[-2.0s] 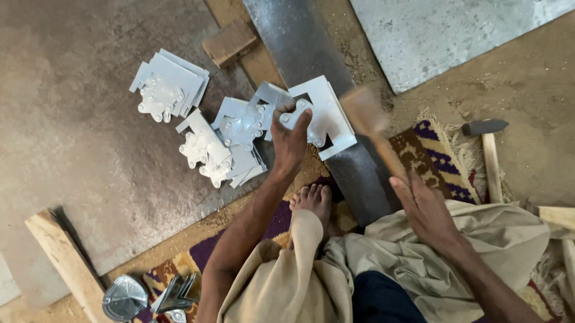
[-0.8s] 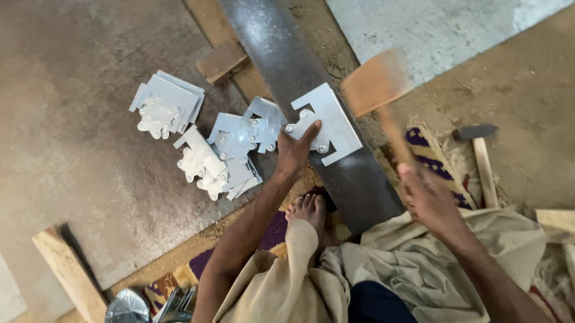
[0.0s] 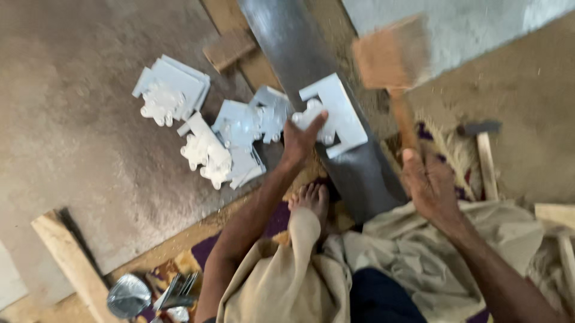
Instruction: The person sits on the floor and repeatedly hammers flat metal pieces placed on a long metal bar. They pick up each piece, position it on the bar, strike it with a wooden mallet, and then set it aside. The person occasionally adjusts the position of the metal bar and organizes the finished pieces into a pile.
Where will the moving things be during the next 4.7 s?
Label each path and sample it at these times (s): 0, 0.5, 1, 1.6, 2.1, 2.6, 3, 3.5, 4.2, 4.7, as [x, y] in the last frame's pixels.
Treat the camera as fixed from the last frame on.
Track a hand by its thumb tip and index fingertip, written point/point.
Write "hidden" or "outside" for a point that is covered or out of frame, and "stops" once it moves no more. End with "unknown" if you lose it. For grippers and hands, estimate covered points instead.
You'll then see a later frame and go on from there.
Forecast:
wooden mallet: [396, 90] [382, 144] [385, 141] [386, 143] [385, 143] [388, 144] [379, 109] [371, 106] [387, 141] [372, 111]
flat notched metal plate with rivets: [331, 118] [327, 119] [170, 93] stops
flat notched metal plate with rivets: [271, 110] [271, 110] [271, 110] [271, 110] [265, 109] [289, 115] [299, 122] [301, 122] stops
left hand: [326, 113]/[313, 111] [318, 116]/[306, 111] [195, 112]/[173, 106] [277, 133]/[253, 119] [252, 118]/[244, 114] [261, 115]/[257, 114] [294, 117]/[283, 114] [297, 113]/[284, 105] stops
right hand: [403, 154]/[409, 166] [401, 197]/[405, 180] [395, 191]/[399, 193] [395, 190]/[397, 199] [396, 191]/[398, 199] [397, 192]/[400, 201] [393, 172]/[391, 191] [373, 164]/[377, 172] [387, 187]/[389, 186] [381, 173]/[383, 181]

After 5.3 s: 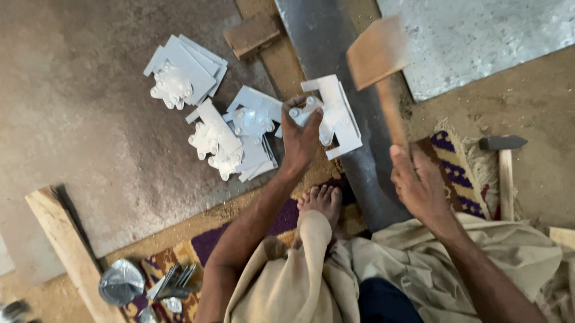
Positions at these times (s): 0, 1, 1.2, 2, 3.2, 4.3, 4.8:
wooden mallet: [384, 85] [424, 145] [406, 131] [376, 98] [437, 133] [388, 95] [429, 124]
flat notched metal plate with rivets: [329, 118] [328, 118] [330, 117] [334, 121] [348, 115] stops
left hand: [319, 111]/[304, 100] [321, 112]/[306, 101] [321, 112]/[307, 98] [324, 115]/[309, 103] [342, 113]/[321, 113] [344, 108]/[325, 106] [344, 110]/[325, 108]
right hand: [394, 152]/[390, 160] [413, 196]/[412, 198] [411, 193]/[409, 199] [396, 157]/[396, 167] [443, 189]/[433, 202] [417, 148]/[415, 163] [427, 183]/[424, 186]

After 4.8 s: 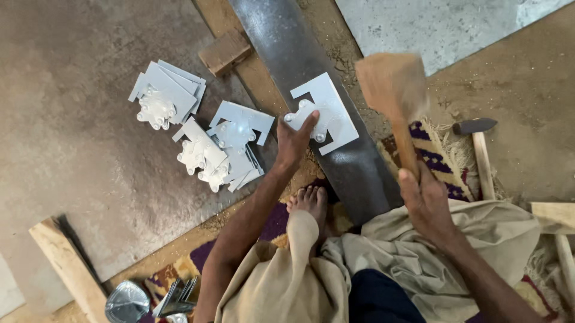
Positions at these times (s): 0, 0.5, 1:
wooden mallet: [398, 117] [383, 132] [383, 133]
flat notched metal plate with rivets: [323, 115] [212, 103] [167, 95]
left hand: [318, 112]/[302, 112] [205, 110]/[191, 111] [243, 140]/[220, 132]
right hand: [402, 172]/[402, 176] [391, 181]/[391, 193] [390, 182]/[390, 193]

